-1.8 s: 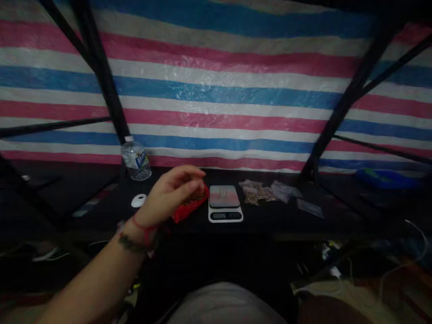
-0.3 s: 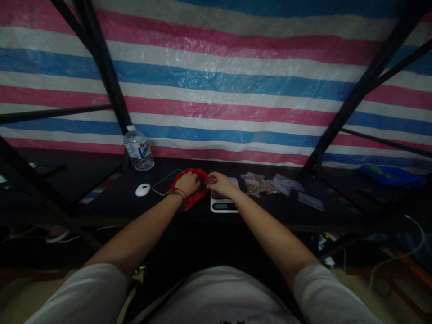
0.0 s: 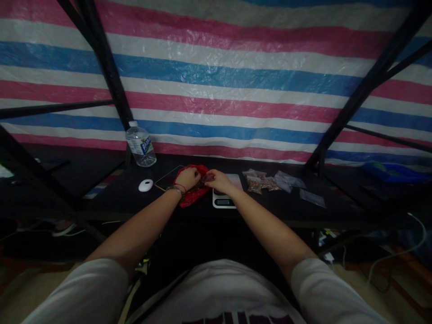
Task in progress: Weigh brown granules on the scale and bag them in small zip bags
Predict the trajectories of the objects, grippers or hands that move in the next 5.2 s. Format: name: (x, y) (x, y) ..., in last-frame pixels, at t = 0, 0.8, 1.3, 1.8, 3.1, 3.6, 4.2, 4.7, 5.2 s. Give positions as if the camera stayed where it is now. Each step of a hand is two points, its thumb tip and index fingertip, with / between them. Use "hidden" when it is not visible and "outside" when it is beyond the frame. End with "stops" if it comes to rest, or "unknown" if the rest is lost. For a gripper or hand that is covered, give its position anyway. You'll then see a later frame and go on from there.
small clear zip bag: (207, 178) (198, 180) (198, 180) (196, 178) (195, 176) (194, 176) (193, 177) (198, 173) (201, 170)
left hand: (200, 174)/(198, 176) (190, 162)/(192, 167) (192, 162)/(192, 167) (187, 163)/(190, 168) (189, 163)/(190, 165) (190, 163)/(191, 165) (186, 160)/(188, 165) (197, 154)/(197, 159) (203, 154)/(201, 157)
right hand: (206, 184)/(205, 176) (198, 183)/(199, 177) (197, 184)/(199, 178) (193, 182)/(196, 178) (192, 182)/(195, 177) (191, 181)/(193, 177) (190, 184)/(191, 178) (196, 176)/(196, 170) (197, 173)/(199, 168)

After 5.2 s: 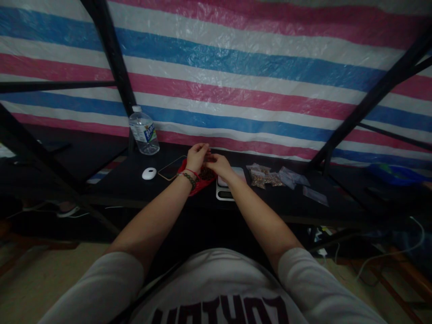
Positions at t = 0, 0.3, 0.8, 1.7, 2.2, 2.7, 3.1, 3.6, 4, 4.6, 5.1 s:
small clear zip bag: (209, 161) (204, 163) (199, 163) (201, 166) (204, 167) (206, 166) (225, 164) (236, 176) stops
larger clear zip bag: (315, 196) (315, 196) (315, 196) (315, 196) (315, 196) (315, 196) (315, 196) (315, 196) (316, 197) (289, 192) (226, 184)
left hand: (209, 145)/(207, 148) (199, 145)/(203, 150) (189, 152)/(195, 153) (198, 159)/(199, 158) (201, 161)/(203, 159) (203, 160)/(206, 161) (208, 163)/(210, 158) (201, 172)/(205, 170) (206, 173)/(210, 166) (218, 181)/(221, 178) (228, 198)/(228, 168)
right hand: (202, 164)/(203, 159) (198, 168)/(200, 162) (196, 169)/(198, 162) (200, 172)/(202, 165) (202, 170)/(204, 164) (202, 171)/(203, 162) (218, 169)/(220, 161) (237, 176)/(240, 165) (299, 188)/(304, 186) (288, 194)/(280, 191) (226, 180)/(224, 178)

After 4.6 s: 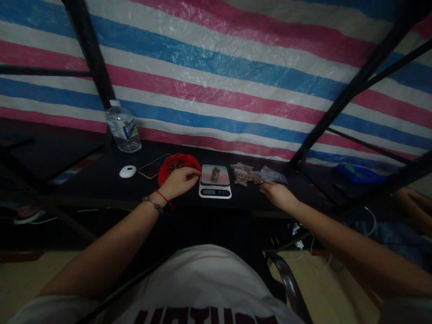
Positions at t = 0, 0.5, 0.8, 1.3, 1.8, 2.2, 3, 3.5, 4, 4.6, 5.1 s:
larger clear zip bag: (266, 188) (202, 179) (201, 183) (205, 194) (205, 198) (205, 198) (192, 178) (197, 180) (199, 183) (206, 183) (177, 170)
left hand: (199, 178)/(203, 175) (207, 194)/(208, 165) (204, 191)/(206, 175) (210, 205)/(214, 183) (210, 204)/(213, 191) (212, 211)/(214, 190) (201, 185)/(197, 178) (205, 190)/(200, 176) (206, 190)/(205, 177) (207, 189)/(208, 177) (172, 156)/(180, 159)
right hand: (266, 191)/(260, 188) (206, 177)/(204, 175) (204, 182)/(202, 180) (209, 199)/(205, 196) (209, 199)/(206, 203) (206, 203)/(202, 201) (213, 176)/(216, 168) (209, 182)/(212, 168) (209, 188)/(206, 176) (213, 187)/(212, 168) (218, 177)/(219, 168)

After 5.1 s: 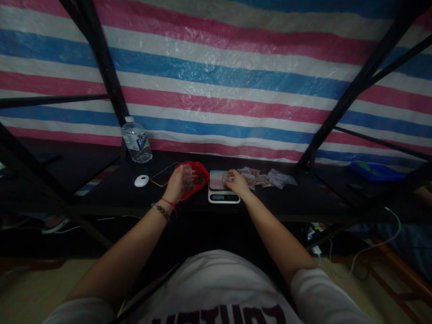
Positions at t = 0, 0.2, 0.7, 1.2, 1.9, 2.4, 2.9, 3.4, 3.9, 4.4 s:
larger clear zip bag: (188, 177) (171, 171) (174, 173) (174, 174) (180, 180) stops
left hand: (182, 165)/(190, 167) (163, 158)/(173, 160) (168, 161)/(175, 162) (170, 163)/(174, 165) (181, 170)/(184, 176) stops
right hand: (226, 182)/(227, 174) (222, 176)/(226, 162) (188, 188)/(180, 182) (190, 180)/(186, 179) (204, 173)/(200, 172) (228, 173)/(224, 174) (228, 175)/(221, 173) (227, 176)/(223, 173) (225, 174)/(222, 173) (226, 172)/(222, 170)

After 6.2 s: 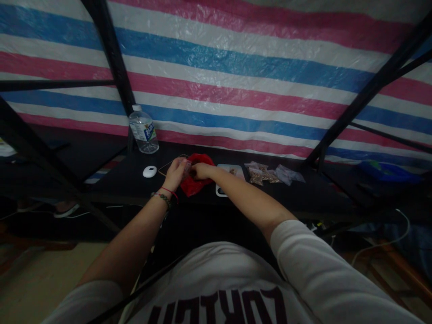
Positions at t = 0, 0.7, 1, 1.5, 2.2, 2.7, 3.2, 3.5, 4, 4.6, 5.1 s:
right hand: (196, 180)/(188, 176) (193, 177)/(188, 176) (202, 169)/(198, 169) (199, 169)/(194, 169) (195, 179)/(189, 175) (196, 177)/(191, 176) (196, 180)/(190, 179) (196, 180)/(192, 179) (202, 169)/(199, 169) (235, 166)/(230, 166) (234, 168)/(230, 167)

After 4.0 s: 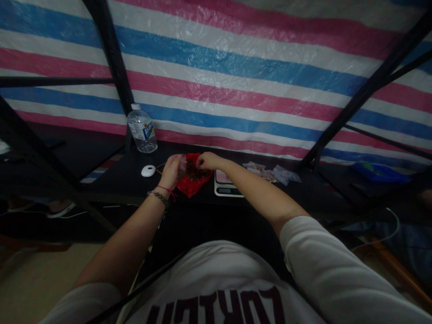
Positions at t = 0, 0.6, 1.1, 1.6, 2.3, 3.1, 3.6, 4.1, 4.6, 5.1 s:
larger clear zip bag: (182, 167) (183, 168) (182, 167) (182, 167) (183, 168) (198, 172) (220, 187) (220, 199) (227, 201) (225, 203)
left hand: (181, 157)/(183, 158) (184, 158)/(185, 159) (181, 157)/(184, 158) (181, 158)/(184, 158) (183, 158)/(184, 159) (203, 164)/(204, 161) (230, 195)/(232, 183) (226, 196)/(234, 193) (230, 208)/(238, 200) (232, 211)/(238, 206)
right hand: (201, 168)/(198, 169) (233, 166)/(229, 166) (233, 168)/(228, 167) (234, 168)/(230, 169) (236, 165)/(232, 164) (248, 165)/(243, 161) (226, 187)/(218, 185) (231, 197)/(230, 197) (194, 176)/(186, 175) (193, 176)/(188, 176)

